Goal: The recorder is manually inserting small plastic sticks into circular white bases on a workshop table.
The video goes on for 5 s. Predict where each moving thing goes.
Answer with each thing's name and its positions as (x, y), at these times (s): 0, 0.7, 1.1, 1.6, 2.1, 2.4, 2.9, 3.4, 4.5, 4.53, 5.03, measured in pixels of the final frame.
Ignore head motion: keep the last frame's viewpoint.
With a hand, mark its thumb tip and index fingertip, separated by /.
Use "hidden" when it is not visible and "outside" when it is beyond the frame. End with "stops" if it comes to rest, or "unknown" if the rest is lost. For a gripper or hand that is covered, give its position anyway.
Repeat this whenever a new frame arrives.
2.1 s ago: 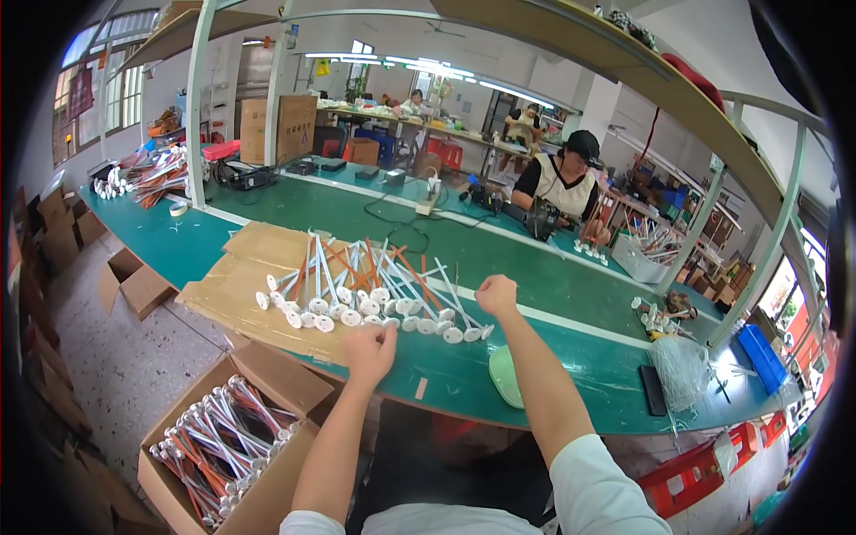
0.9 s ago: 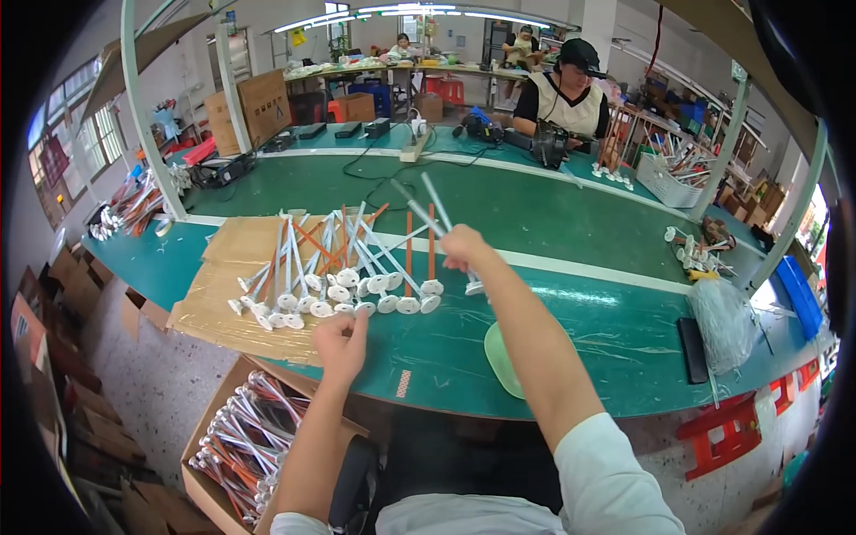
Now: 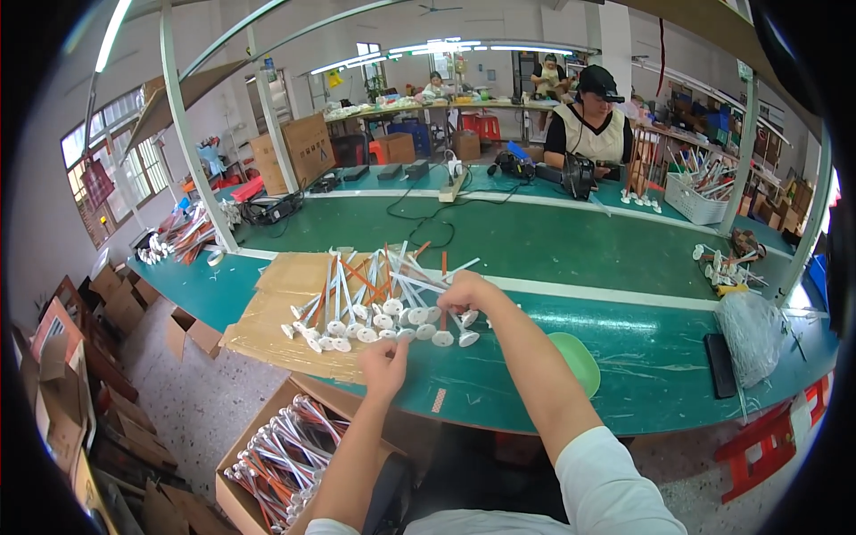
bundle of white and orange sticks with round bases: (448, 294) (620, 241) (617, 244) (617, 244) (615, 245) (616, 245) (602, 231) (573, 239) (617, 270) (619, 269) (683, 361)
bunch of white and orange sticks with round bases: (350, 294) (350, 294) (370, 286) (356, 267) (331, 242) (321, 238) (388, 198) hidden hidden hidden hidden
left hand: (405, 340)/(398, 356) (390, 267)/(371, 281) (388, 293)/(379, 284) (378, 265)/(374, 251) (349, 232)/(361, 245) (341, 222)/(354, 236) (407, 184)/(408, 207) (572, 284)/(573, 249) (643, 202)/(641, 201) (645, 200)/(642, 200) (804, 229)/(780, 243)
right hand: (442, 309)/(454, 307) (611, 229)/(612, 231) (606, 229)/(609, 231) (606, 228)/(610, 230) (604, 229)/(607, 232) (605, 231)/(607, 233) (577, 227)/(588, 235) (557, 247)/(566, 243) (579, 166)/(587, 142) (584, 161)/(592, 137) (694, 314)/(713, 271)

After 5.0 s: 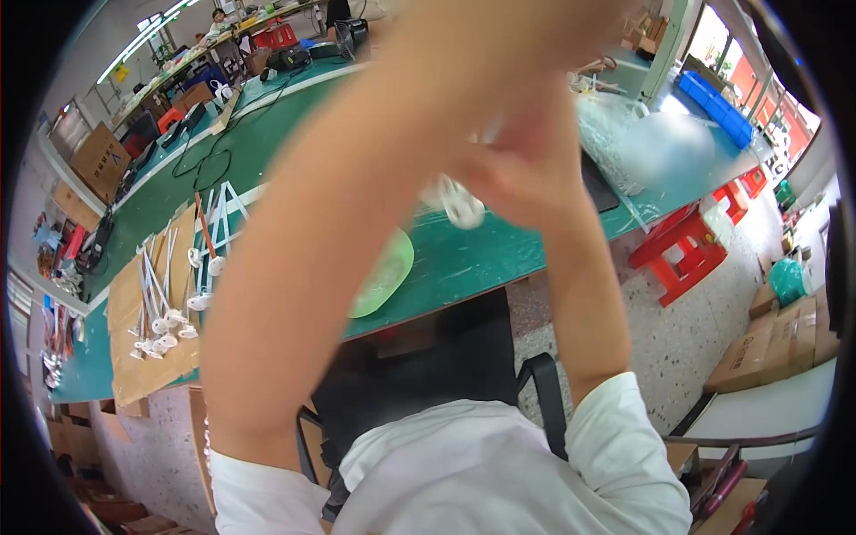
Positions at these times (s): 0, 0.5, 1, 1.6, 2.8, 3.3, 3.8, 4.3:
bundle of white and orange sticks with round bases: (457, 187) (524, 360) (506, 375) (407, 362) (449, 362) (454, 369) (467, 361) (444, 364)
left hand: outside (523, 412)/(508, 412) (499, 399)/(504, 401) (419, 378)/(430, 388) (447, 378)/(461, 378) (453, 391)/(465, 364) (467, 384)/(480, 369) (448, 391)/(451, 378)
right hand: (457, 109)/(476, 41) (504, 346)/(514, 359) (592, 282)/(569, 288) (625, 152)/(639, 152) (502, 352)/(504, 349) (482, 382)/(480, 373) (482, 390)/(472, 384) (449, 395)/(435, 382)

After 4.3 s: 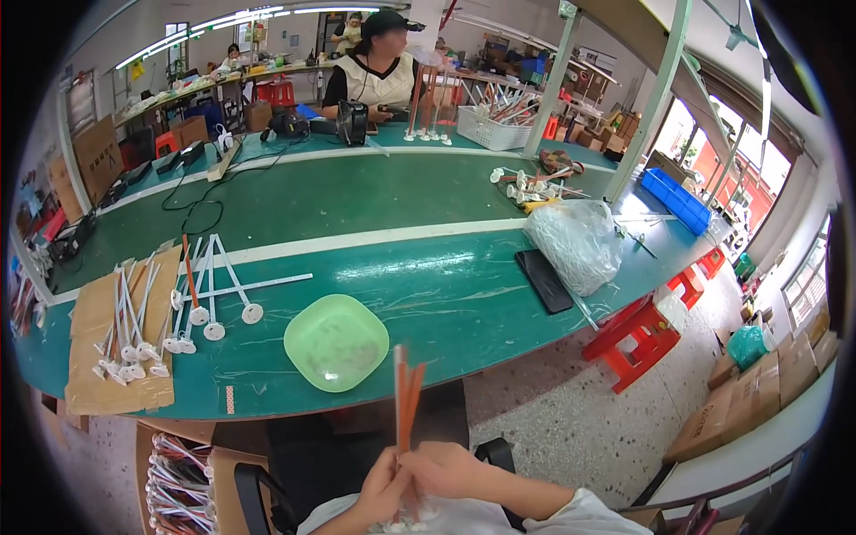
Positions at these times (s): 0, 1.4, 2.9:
bundle of white and orange sticks with round bases: (407, 441) (406, 436) (424, 442)
right hand: (411, 468)/(399, 456) (429, 467)/(427, 456) (424, 472)/(423, 469)

